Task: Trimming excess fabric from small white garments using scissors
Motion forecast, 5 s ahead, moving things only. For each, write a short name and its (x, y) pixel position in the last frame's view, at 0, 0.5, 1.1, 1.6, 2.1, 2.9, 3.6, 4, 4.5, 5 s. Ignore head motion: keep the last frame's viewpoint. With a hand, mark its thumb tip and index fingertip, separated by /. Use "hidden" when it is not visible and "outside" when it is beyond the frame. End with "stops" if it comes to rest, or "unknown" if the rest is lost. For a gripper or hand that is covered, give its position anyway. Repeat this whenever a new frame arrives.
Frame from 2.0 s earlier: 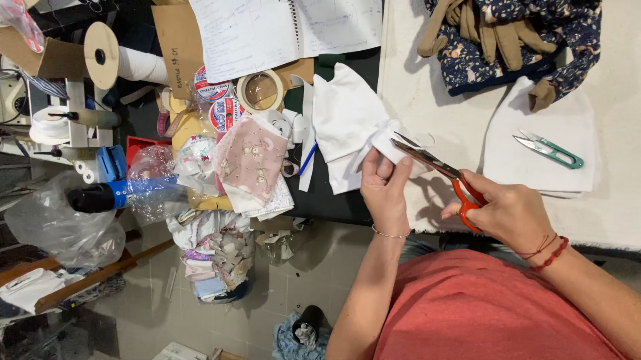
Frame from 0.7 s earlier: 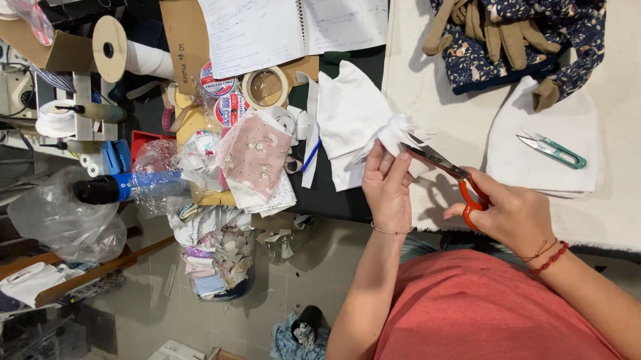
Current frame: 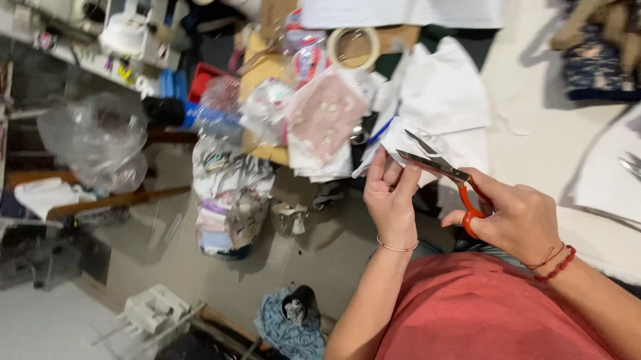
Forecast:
orange-handled scissors: (455, 175) (320, 200) (275, 219) (370, 197) (416, 188) (424, 184) stops
white baby hat: (403, 148) (285, 193) (262, 225) (244, 231) (353, 205) (458, 100) (436, 86) stops
green thread snips: (632, 166) (632, 166) (632, 166) (632, 166) (632, 166) (632, 166) (632, 166) (632, 166) outside outside
left hand: (414, 164)/(389, 142) (273, 209)/(262, 195) (245, 243)/(235, 234) (213, 256)/(204, 249) (317, 210)/(310, 206) (393, 132)/(404, 117) (439, 158)/(436, 158) (311, 208)/(316, 207) (435, 191)/(447, 192) (609, 210)/(609, 195)
right hand: (443, 221)/(465, 172) (342, 221)/(326, 204) (290, 241)/(281, 224) (386, 220)/(380, 195) (426, 203)/(416, 179) (533, 109)/(528, 91) (489, 144)/(490, 144) (449, 208)/(445, 200) (636, 189)/outside outside

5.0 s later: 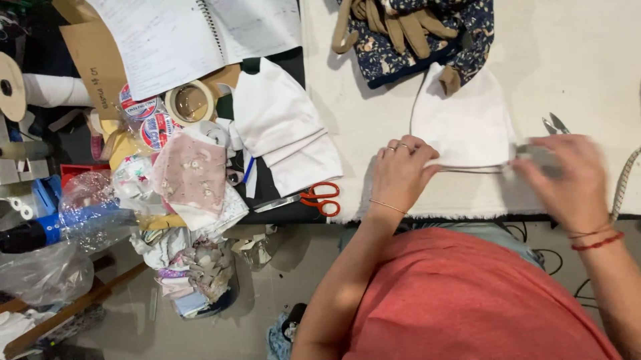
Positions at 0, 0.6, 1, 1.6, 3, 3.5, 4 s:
white baby hat: (463, 122) (452, 129) (429, 166) (428, 166) (426, 176) (352, 195) (301, 168)
left hand: (438, 168)/(431, 156) (409, 169)/(398, 165) (369, 203)/(372, 202) (368, 203)/(371, 201) (387, 203)/(385, 196) (298, 216)/(307, 197) (274, 201)/(263, 181)
right hand: (515, 162)/(529, 144) (495, 146)/(495, 141) (448, 208)/(444, 206) (416, 211)/(409, 177) (453, 195)/(444, 186) (357, 165)/(356, 170) (310, 216)/(305, 202)

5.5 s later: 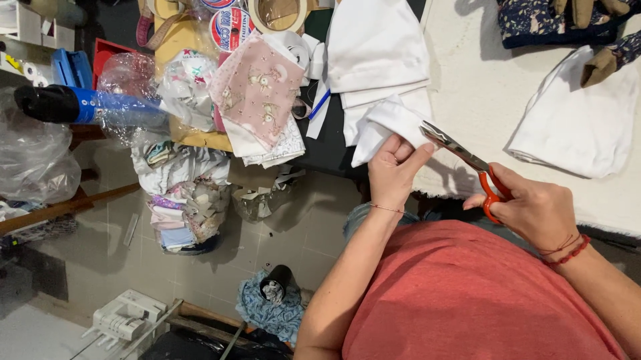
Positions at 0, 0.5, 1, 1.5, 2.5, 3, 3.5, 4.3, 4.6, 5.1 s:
orange-handled scissors: (475, 163) (466, 161) (468, 163) (464, 162) (455, 152) (457, 152) (457, 152) (447, 139) stops
left hand: (430, 147)/(422, 129) (424, 147)/(417, 130) (419, 143)/(407, 124) (413, 142)/(399, 121) (431, 149)/(394, 115) (427, 145)/(407, 119) (409, 135)/(392, 112) (423, 137)/(401, 107) (406, 129)/(391, 106) (401, 125)/(396, 122)
right hand: (467, 194)/(496, 190) (453, 201)/(484, 173) (459, 201)/(482, 170) (473, 192)/(478, 186) (444, 198)/(473, 158) (448, 195)/(475, 155) (471, 182)/(472, 173) (436, 182)/(466, 140) (470, 169)/(460, 158) (433, 187)/(459, 141)

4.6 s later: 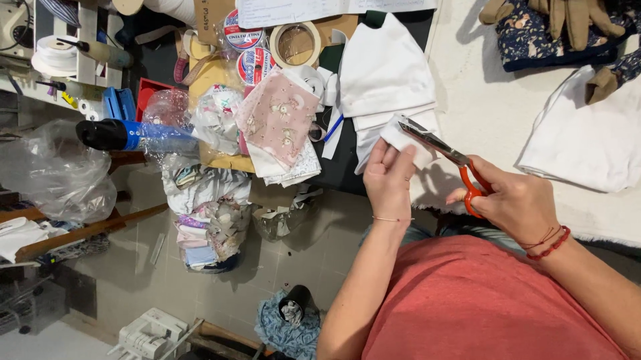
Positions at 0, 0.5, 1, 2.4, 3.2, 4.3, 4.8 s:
orange-handled scissors: (457, 159) (454, 157) (455, 165) (450, 164) (464, 165) (464, 163) (478, 174)
white baby hat: (401, 140) (400, 136) (398, 135) (398, 130) (411, 134) (419, 139) (416, 134)
left hand: (411, 149)/(396, 128) (406, 145)/(402, 142) (398, 144)/(388, 131) (410, 149)/(389, 135) (429, 153)/(410, 136) (428, 147)/(412, 132) (436, 160)/(425, 146)
right hand: (476, 184)/(465, 174) (441, 202)/(463, 158) (445, 203)/(481, 192) (439, 207)/(454, 169) (452, 207)/(477, 184) (455, 201)/(474, 184) (475, 206)/(498, 197)

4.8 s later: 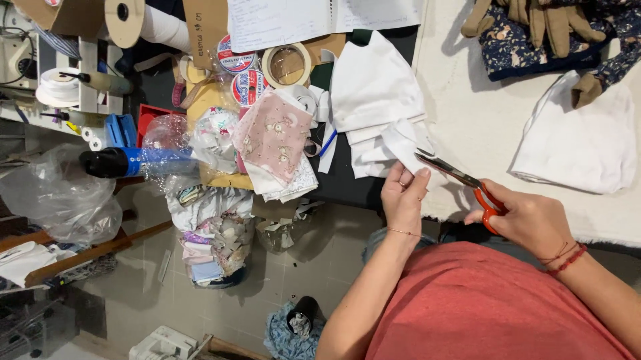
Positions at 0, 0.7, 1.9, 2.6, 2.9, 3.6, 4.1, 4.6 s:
orange-handled scissors: (469, 181) (466, 173) (465, 171) (462, 166) (465, 170) (467, 168) (467, 167) (463, 162)
white baby hat: (406, 146) (414, 147) (414, 150) (417, 151) (418, 154) (408, 141) stops
left hand: (426, 170)/(416, 157) (443, 173)/(431, 158) (430, 159)/(413, 158) (428, 155)/(415, 140) (408, 148)/(403, 146) (418, 151)/(408, 141) (418, 152)/(406, 135) (423, 154)/(416, 142)
right hand: (468, 213)/(490, 204) (455, 215)/(477, 186) (456, 211)/(478, 189) (453, 207)/(481, 186) (481, 200)/(473, 186) (455, 208)/(485, 173) (455, 202)/(485, 176) (453, 202)/(482, 163)

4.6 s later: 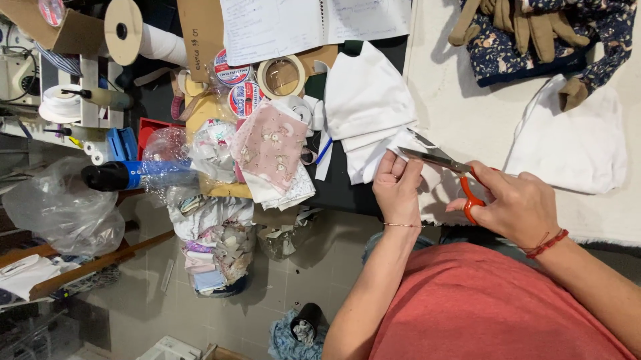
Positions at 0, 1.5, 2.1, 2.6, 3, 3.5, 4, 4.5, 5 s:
orange-handled scissors: (457, 167) (464, 167) (479, 154) (481, 172) stops
white baby hat: (405, 148) (409, 163) (372, 211) (318, 237) (224, 292) (348, 247) (369, 108) stops
thin white fabric trimming: hidden (453, 144) (453, 144) (453, 138) (234, 242) hidden hidden hidden hidden
left hand: (417, 160)/(410, 149) (406, 165)/(403, 160) (331, 210)/(344, 196) (266, 253)/(281, 231) (223, 281)/(229, 262) (299, 259)/(289, 263) (306, 174)/(312, 165) (488, 210)/(493, 205) (581, 163)/(566, 161)
right hand: (448, 206)/(475, 167) (457, 209)/(471, 170) (467, 194)/(474, 170) (434, 158)/(425, 161) (241, 258)/(226, 259) (335, 253)/(329, 238) (410, 148)/(393, 138) (617, 198)/(609, 188) (592, 195)/(614, 171)

